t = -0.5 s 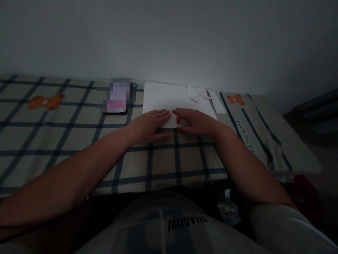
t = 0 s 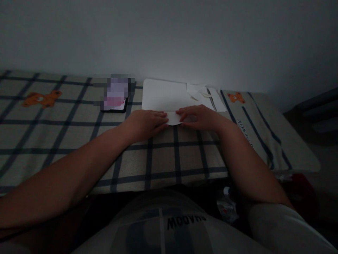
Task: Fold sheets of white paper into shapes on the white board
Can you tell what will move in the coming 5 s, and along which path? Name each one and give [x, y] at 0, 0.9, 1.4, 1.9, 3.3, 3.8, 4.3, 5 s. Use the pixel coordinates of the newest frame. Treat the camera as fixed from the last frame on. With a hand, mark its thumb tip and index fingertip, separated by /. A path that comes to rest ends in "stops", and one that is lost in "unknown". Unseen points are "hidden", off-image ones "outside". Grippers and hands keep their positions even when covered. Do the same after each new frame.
creased square sheet of white paper: [172, 111] [172, 107] [172, 107] [173, 109] [175, 113] [174, 112] [174, 113] [174, 129]
left hand: [167, 125]/[167, 121] [159, 112]/[154, 117] [157, 114]/[155, 112] [165, 124]/[173, 118] [160, 107]/[164, 107] [164, 109]/[157, 99] [167, 111]/[163, 102] [168, 123]/[167, 114]
right hand: [184, 124]/[180, 124] [183, 114]/[184, 117] [184, 116]/[184, 116] [183, 119]/[185, 120] [178, 105]/[179, 105] stops

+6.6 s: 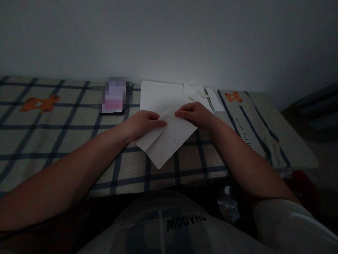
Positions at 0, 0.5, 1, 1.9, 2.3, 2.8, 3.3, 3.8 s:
left hand: [169, 125]/[164, 128] [168, 126]/[164, 129] [168, 127]/[161, 132] [167, 130]/[161, 133] [165, 129]/[160, 130] [166, 133]/[163, 135] [168, 129]/[163, 133] [169, 131]/[162, 136]
right hand: [174, 114]/[178, 120] [174, 115]/[179, 121] [177, 114]/[181, 118] [177, 116]/[182, 119] [177, 114]/[181, 116] [172, 119]/[184, 122] [171, 120]/[183, 123] [170, 122]/[175, 125]

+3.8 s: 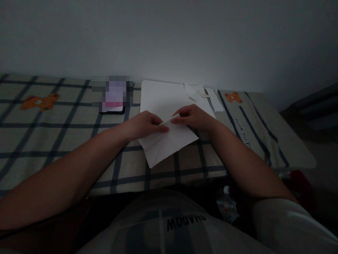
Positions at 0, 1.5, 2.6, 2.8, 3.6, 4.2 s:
creased square sheet of white paper: [167, 139] [165, 138] [170, 129] [170, 129] [168, 120] [168, 127]
left hand: [169, 131]/[162, 135] [167, 123]/[164, 127] [167, 125]/[161, 129] [167, 124]/[162, 129] [162, 113]/[158, 112] [164, 118]/[161, 118]
right hand: [170, 122]/[175, 124] [173, 116]/[174, 118] [175, 110]/[179, 113] [173, 115]/[183, 118] [177, 109]/[182, 112] [177, 114]/[177, 115]

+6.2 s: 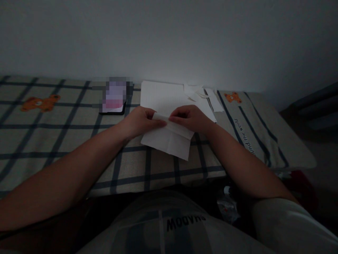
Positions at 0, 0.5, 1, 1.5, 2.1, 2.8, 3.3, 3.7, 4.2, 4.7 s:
creased square sheet of white paper: [168, 135] [168, 133] [167, 138] [168, 136] [171, 131] [168, 128] [168, 132] [169, 133] [167, 129] [161, 118]
right hand: [169, 120]/[170, 122] [169, 120]/[171, 122] [167, 123]/[168, 126] [169, 122]/[170, 125] [173, 118]/[174, 120] [173, 117]/[175, 119] [169, 118]/[170, 119] [169, 118]/[169, 119] [172, 115]/[172, 116] [181, 110]/[181, 112]

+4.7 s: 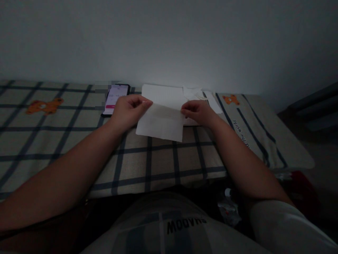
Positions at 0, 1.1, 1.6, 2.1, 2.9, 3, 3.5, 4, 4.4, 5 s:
creased square sheet of white paper: [162, 120] [168, 132] [162, 120] [159, 122] [169, 115] [169, 116] [169, 114] [170, 114] [169, 114] [171, 106]
left hand: [150, 103]/[150, 105] [165, 123]/[159, 128] [158, 111]/[160, 113] [157, 117]/[158, 104] [164, 134]/[166, 122] [163, 133]/[165, 123] [163, 125]/[164, 125] [163, 121]/[163, 119] [161, 115]/[160, 109] [159, 112]/[158, 109]
right hand: [180, 112]/[181, 114] [173, 116]/[177, 117] [183, 101]/[179, 96] [177, 121]/[175, 122] [182, 127]/[179, 129] [182, 127]/[179, 129] [179, 124]/[176, 127] [177, 120]/[179, 122] [176, 120]/[179, 121] [181, 99]/[184, 94]

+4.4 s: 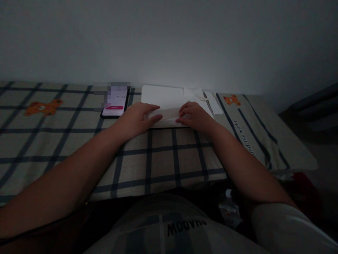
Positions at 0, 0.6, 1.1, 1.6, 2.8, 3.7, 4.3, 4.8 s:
creased square sheet of white paper: [169, 115] [172, 107] [172, 113] [166, 118] [169, 121] [167, 124] stops
left hand: [161, 116]/[160, 110] [159, 113]/[158, 110] [162, 115]/[159, 113] [159, 110]/[155, 112] [164, 110]/[161, 113] [166, 111]/[164, 113] stops
right hand: [176, 121]/[179, 122] [181, 100]/[184, 94] [178, 108]/[178, 108] [181, 100]/[174, 106] [174, 110]/[167, 111] [171, 107]/[167, 116] [168, 115]/[170, 121] [167, 113]/[172, 120]

